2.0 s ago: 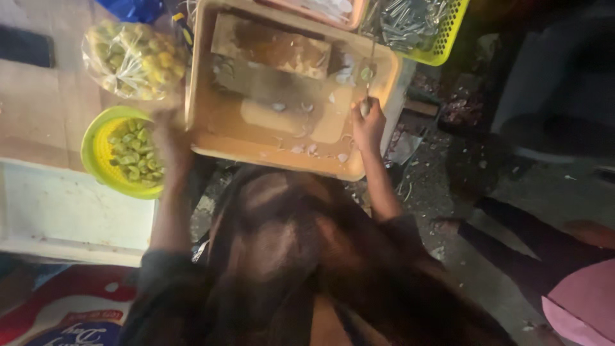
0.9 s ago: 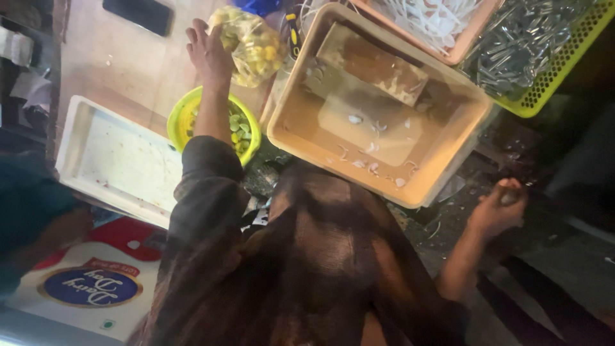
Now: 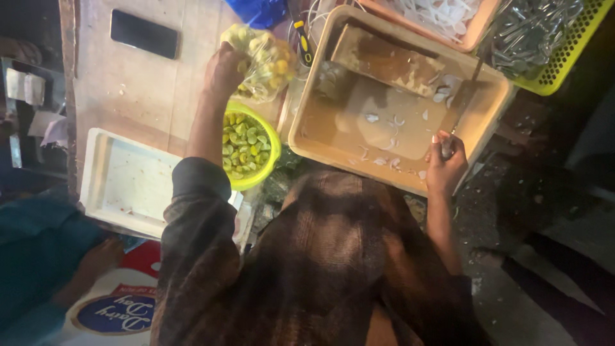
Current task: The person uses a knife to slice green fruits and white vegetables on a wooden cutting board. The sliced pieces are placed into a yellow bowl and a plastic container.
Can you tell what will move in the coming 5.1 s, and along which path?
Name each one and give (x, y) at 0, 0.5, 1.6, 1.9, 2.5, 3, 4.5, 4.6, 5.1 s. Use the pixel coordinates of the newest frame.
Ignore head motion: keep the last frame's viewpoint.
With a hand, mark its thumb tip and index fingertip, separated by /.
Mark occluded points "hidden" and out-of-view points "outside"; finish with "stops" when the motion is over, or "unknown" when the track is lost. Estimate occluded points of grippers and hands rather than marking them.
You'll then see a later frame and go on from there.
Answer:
long knife: (460, 115) (459, 89) (418, 68) (414, 63) (405, 76) (411, 66) (447, 77) (443, 78) (420, 73)
clear plastic bag of limes: (258, 63) (260, 63) (251, 52) stops
yellow-green lime: hidden (232, 59) (413, 56) (409, 57) (413, 60) (408, 58) (420, 52) (420, 52) (411, 59)
left hand: (243, 64)/(248, 56) (240, 65)/(236, 54) (403, 62)/(403, 53) (398, 61)/(399, 56) (398, 56)/(399, 49) (392, 59)/(389, 49) (277, 76)/(257, 73) (249, 102)/(226, 95) (405, 55)/(407, 45)
right hand: (434, 137)/(440, 134) (429, 129)/(432, 128) (407, 100)/(406, 105) (404, 86)/(402, 98) (396, 96)/(401, 98) (401, 99)/(403, 104) (423, 109)/(422, 111) (421, 109)/(420, 110) (408, 100)/(408, 106)

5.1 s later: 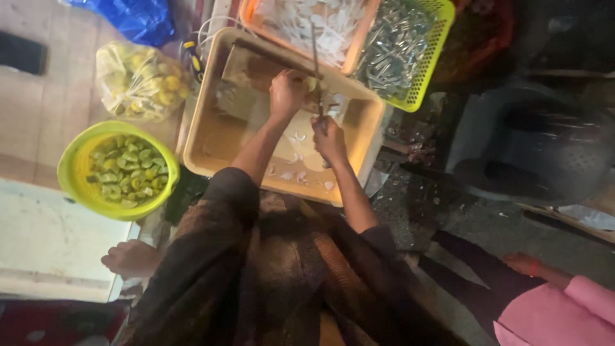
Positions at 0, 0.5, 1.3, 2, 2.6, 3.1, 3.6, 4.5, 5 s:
long knife: (319, 96) (320, 99) (327, 100) (321, 107) (310, 105) (311, 108) (321, 111) (305, 100) (296, 88)
yellow-green lime: (309, 85) (322, 89) hidden hidden hidden hidden hidden hidden hidden
yellow-green lime: hidden hidden hidden hidden hidden (125, 105) (292, 85) stops
left hand: (304, 81)/(305, 72) (316, 86)/(315, 79) (206, 145)/(204, 132) (124, 112)/(122, 108) (150, 110)/(127, 97) (138, 114)/(121, 107) (285, 92)/(285, 77) (285, 86)/(290, 77) (289, 86)/(283, 80)
right hand: (312, 120)/(314, 125) (313, 122)/(318, 129) (314, 129)/(315, 130) (309, 137)/(311, 137) (301, 136)/(302, 137) (303, 138)/(304, 140) (311, 138)/(309, 140) (300, 125)/(301, 131) (291, 111)/(295, 124)

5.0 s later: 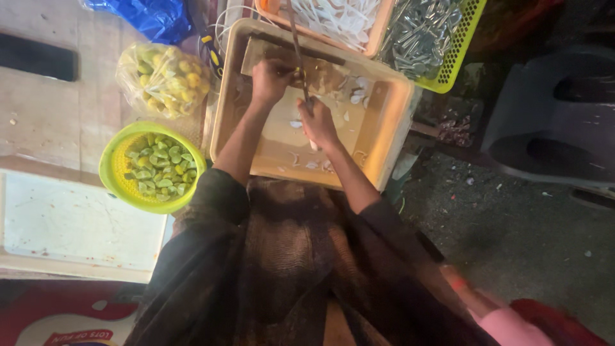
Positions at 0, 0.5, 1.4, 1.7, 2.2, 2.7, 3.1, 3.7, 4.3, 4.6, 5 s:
long knife: (303, 77) (300, 74) (295, 70) (313, 72) (317, 86) (304, 87) (305, 89) (315, 76) (293, 86) (282, 79) (307, 90)
clear plastic bag of limes: (162, 80) (162, 80) (162, 80) (162, 80) (162, 80) (162, 80) (162, 80) (162, 80) (162, 80) (157, 83) (141, 83)
left hand: (297, 74)/(290, 68) (292, 73)/(291, 63) (286, 74)/(285, 61) (290, 87)/(295, 62) (168, 168)/(136, 143) (294, 75)/(293, 66) (294, 73)/(291, 68) (300, 80)/(300, 62) (167, 170)/(144, 155) (135, 110)/(134, 108) (138, 118)/(116, 106)
right hand: (298, 102)/(304, 114) (293, 97)/(296, 103) (287, 95)/(289, 103) (306, 99)/(307, 104) (311, 118)/(314, 121) (301, 108)/(309, 112) (303, 114)/(312, 117) (308, 111)/(310, 116) (288, 119)/(292, 123) (279, 119)/(283, 121) (297, 122)/(298, 124)

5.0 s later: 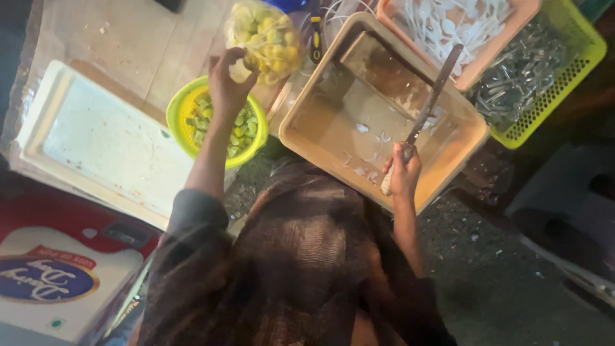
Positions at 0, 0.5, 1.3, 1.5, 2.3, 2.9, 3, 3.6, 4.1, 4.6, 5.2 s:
long knife: (422, 119) (423, 117) (421, 97) (417, 89) (411, 86) (403, 83) (409, 82) (449, 104) (427, 96) (423, 103) (410, 102)
clear plastic bag of limes: (264, 40) (285, 44) stops
yellow-green lime: (249, 61) (420, 87) (423, 91) (419, 85) (419, 87) (417, 89) (416, 87) (419, 89) (419, 89) (425, 92) (421, 88)
left hand: (253, 74)/(243, 56) (407, 92)/(417, 75) (410, 91)/(409, 84) (404, 82)/(409, 79) (403, 83)/(403, 74) (398, 82)/(400, 73) (392, 87)/(398, 75) (389, 97)/(394, 82) (276, 114)/(256, 91) (419, 83)/(424, 75) (411, 88)/(413, 82)
right hand: (397, 143)/(394, 145) (403, 138)/(398, 140) (405, 120)/(399, 129) (397, 115)/(393, 142) (395, 113)/(390, 120) (387, 104)/(383, 113) (393, 110)/(390, 111) (420, 129)/(417, 130) (404, 124)/(404, 127) (406, 121)/(404, 128) (394, 116)/(396, 123)

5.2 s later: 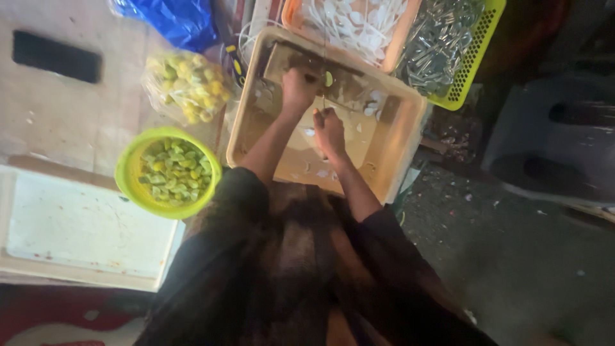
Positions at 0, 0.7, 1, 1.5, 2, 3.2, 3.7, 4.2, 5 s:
long knife: (324, 94) (343, 92) (312, 87) (318, 87) hidden (344, 91) (338, 87) (337, 92) (333, 91)
clear plastic bag of limes: (187, 86) (187, 86) (187, 86) (173, 81) (194, 69) (179, 91) stops
yellow-green lime: hidden hidden hidden hidden (223, 106) (351, 86) (349, 84) (352, 84) (355, 77)
left hand: (319, 82)/(319, 76) (211, 168)/(202, 153) (178, 133)/(172, 122) (201, 121)/(190, 109) (216, 102)/(207, 90) (327, 82)/(330, 72) (325, 80)/(329, 72) (326, 82)/(330, 77) (321, 79)/(323, 72)
right hand: (315, 112)/(321, 118) (331, 125)/(332, 128) (309, 125)/(310, 127) (309, 121)/(310, 125) (333, 133)/(333, 129) (333, 120)/(333, 120) (332, 122)/(335, 122) (331, 120)/(338, 118) (326, 117)/(331, 115)

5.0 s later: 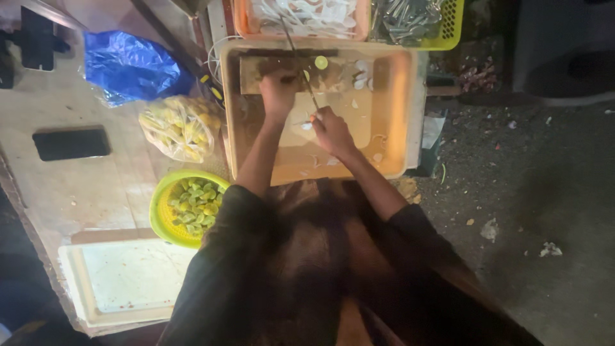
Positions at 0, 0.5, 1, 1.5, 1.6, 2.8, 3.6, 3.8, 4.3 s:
long knife: (308, 86) (319, 78) (304, 87) (313, 81) (314, 84) (309, 80) (273, 87) (260, 84) (279, 95)
clear plastic bag of limes: (179, 128) (179, 128) (179, 128) (179, 128) (179, 128) (179, 128) (179, 128) (179, 128) (155, 133)
yellow-green lime: (313, 68) (297, 74) (268, 91) (268, 91) (268, 91) (286, 81) hidden hidden hidden
left hand: (294, 79)/(294, 71) (303, 82)/(298, 63) (201, 206)/(184, 196) (277, 91)/(273, 80) (288, 80)/(285, 71) (303, 76)/(303, 65) (194, 222)/(171, 207) (170, 178)/(162, 168) (161, 149)/(153, 144)
right hand: (310, 114)/(316, 111) (316, 113)/(318, 110) (306, 128)/(307, 123) (310, 117)/(313, 113) (311, 117)/(314, 114) (307, 113)/(309, 112) (281, 127)/(282, 120) (270, 126)/(271, 119) (282, 135)/(284, 127)

